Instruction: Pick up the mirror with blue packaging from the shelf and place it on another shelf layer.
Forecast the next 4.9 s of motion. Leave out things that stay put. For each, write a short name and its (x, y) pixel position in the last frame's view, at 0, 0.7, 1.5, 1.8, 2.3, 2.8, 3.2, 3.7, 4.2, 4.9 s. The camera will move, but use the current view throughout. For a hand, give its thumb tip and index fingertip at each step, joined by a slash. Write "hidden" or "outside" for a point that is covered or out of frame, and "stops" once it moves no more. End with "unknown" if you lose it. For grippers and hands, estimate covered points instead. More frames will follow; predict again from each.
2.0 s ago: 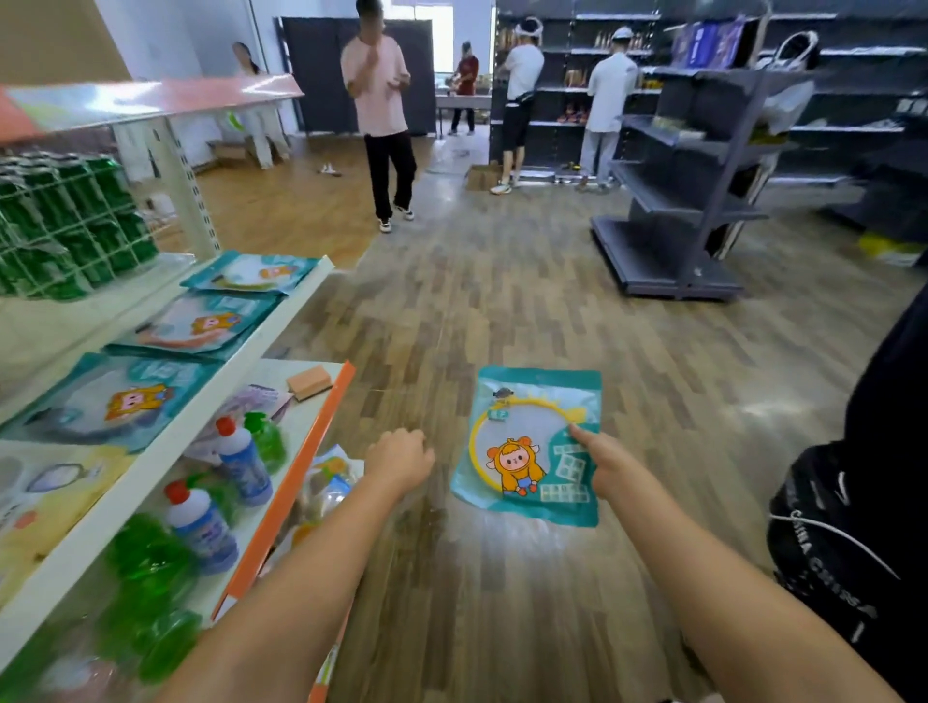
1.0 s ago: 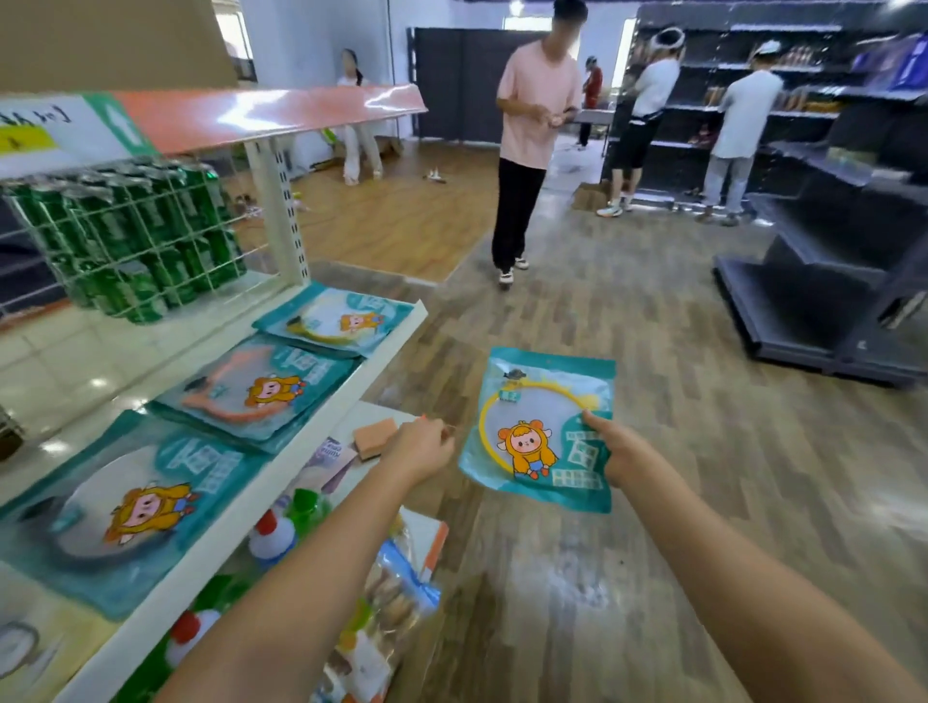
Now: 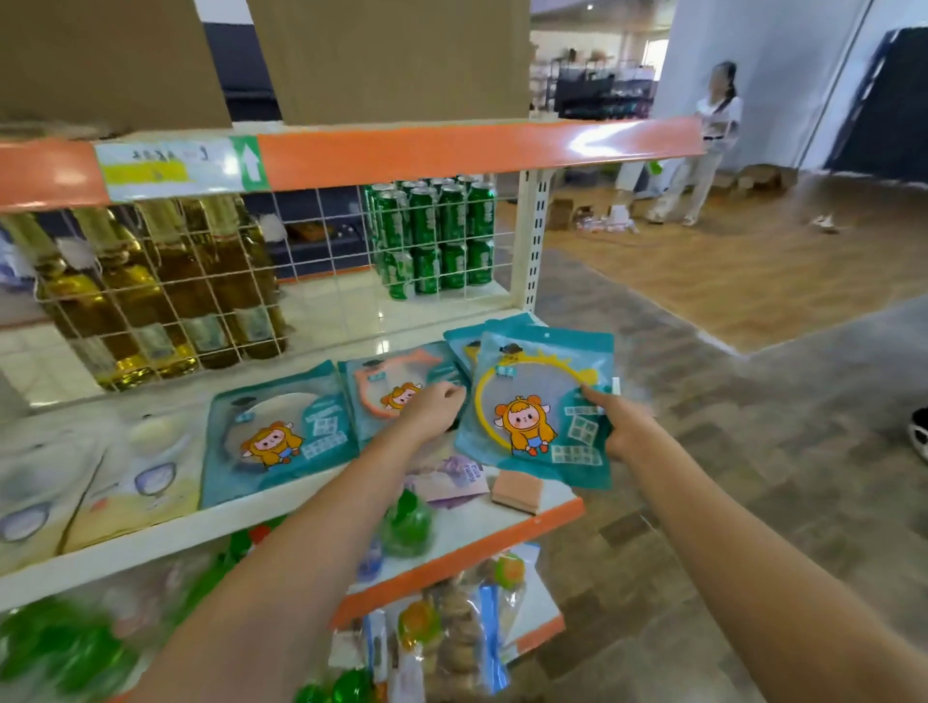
yellow-rimmed mirror in teal packet: (538, 403) (420, 373) (420, 384) (420, 384) (420, 384) (420, 384) (420, 384) hidden hidden hidden
left hand: (462, 388)/(466, 404) (375, 372)/(383, 377) (363, 388)/(350, 396) (369, 393)/(359, 406) (358, 395)/(337, 396) (276, 468)/(242, 468) (5, 621)/outside outside outside unknown
right hand: (570, 390)/(577, 404) (479, 354)/(476, 356) (480, 343)/(476, 343) (480, 350)/(474, 347) (470, 352)/(465, 348) (357, 397)/(353, 391) (142, 498)/(141, 485) outside outside outside

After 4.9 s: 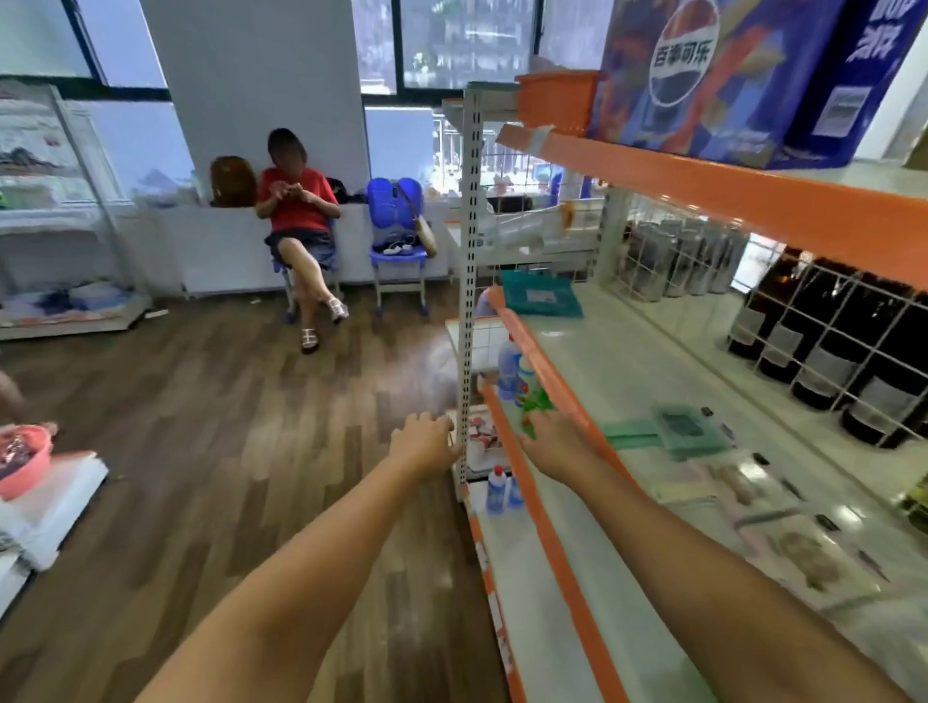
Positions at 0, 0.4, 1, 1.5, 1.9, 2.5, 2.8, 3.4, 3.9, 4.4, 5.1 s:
grey-rimmed mirror in teal packet: (539, 294) (539, 294) (539, 294) (539, 294) (540, 301) (543, 301) (559, 306) (597, 328) (646, 350) (637, 433) outside
left hand: (462, 440)/(448, 426) (440, 371)/(433, 368) (470, 317)/(466, 312) (500, 291)/(498, 293) (513, 288)/(515, 288) (508, 291)/(505, 301) (515, 285)/(518, 284) (552, 303)/(556, 306) (604, 311)/(613, 318) (628, 370)/(638, 382) (650, 590)/(676, 616)
right hand: (518, 428)/(528, 430) (485, 372)/(492, 374) (524, 303)/(532, 304) (555, 291)/(566, 293) (570, 295)/(584, 300) (567, 295)/(576, 309) (579, 299)/(581, 310) (619, 328)/(618, 337) (664, 360)/(656, 361) (640, 449)/(631, 448) outside

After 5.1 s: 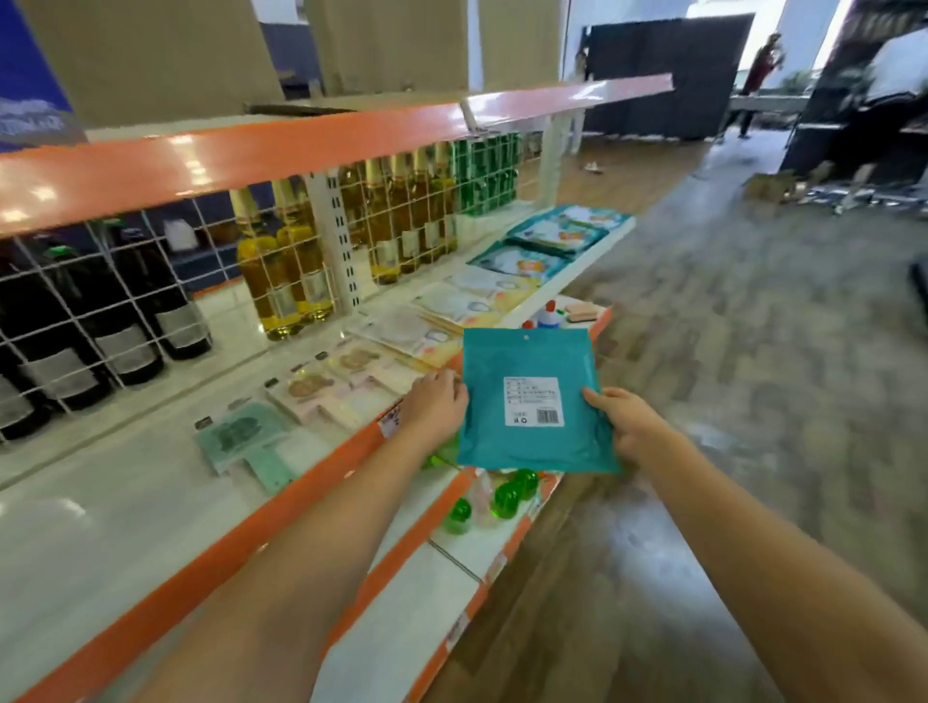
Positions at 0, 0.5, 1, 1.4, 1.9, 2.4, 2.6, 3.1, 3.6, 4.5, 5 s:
grey-rimmed mirror in teal packet: (534, 400) (666, 423) (716, 421) (713, 418) (740, 414) (733, 398) (722, 388) (742, 400) (733, 391) (705, 355) (705, 307)
left hand: (459, 382)/(454, 382) (595, 391)/(585, 403) (662, 374)/(655, 396) (677, 384)/(675, 401) (713, 381)/(710, 391) (726, 394)/(724, 388) (722, 400)/(723, 394) (743, 373)/(735, 386) (689, 379)/(678, 391) (675, 331)/(665, 337) (675, 291)/(671, 296)
right hand: (577, 392)/(572, 400) (715, 423)/(707, 432) (766, 428)/(764, 433) (762, 429)/(760, 432) (788, 423)/(794, 431) (732, 413)/(735, 424) (713, 419)/(728, 422) (761, 416)/(760, 417) (767, 408)/(766, 404) (802, 380)/(802, 398) (772, 331)/(773, 344)

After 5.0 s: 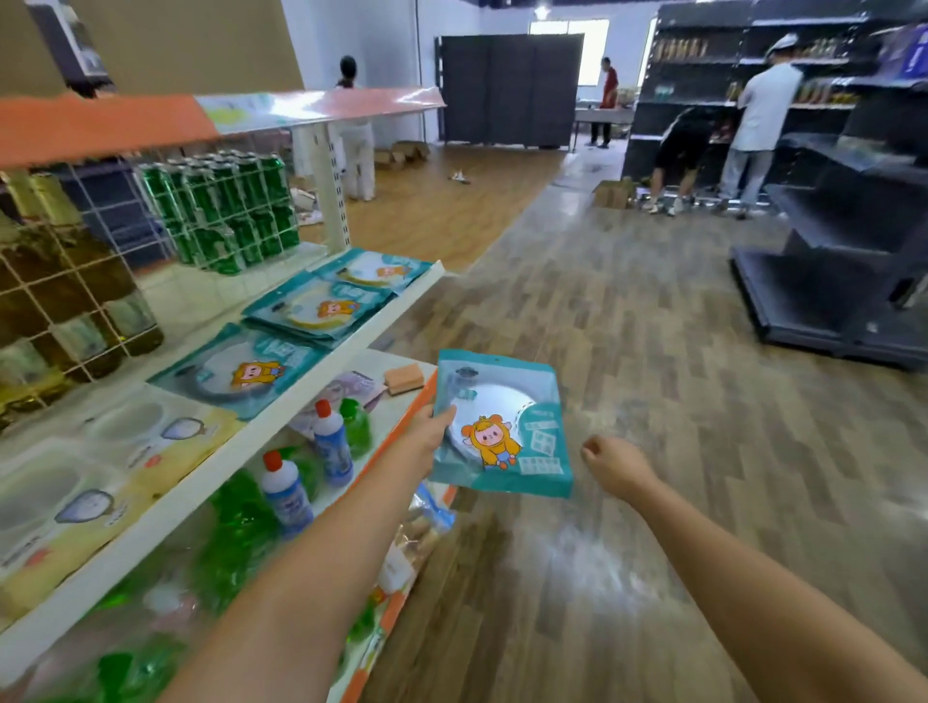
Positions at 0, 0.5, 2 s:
grey-rimmed mirror in teal packet: (500, 423) (449, 348) (246, 357)
left hand: (455, 407)/(457, 408) (409, 336)/(409, 345) (200, 362)/(200, 383)
right hand: (587, 451)/(591, 471) (520, 368)/(524, 384) (316, 299)/(310, 302)

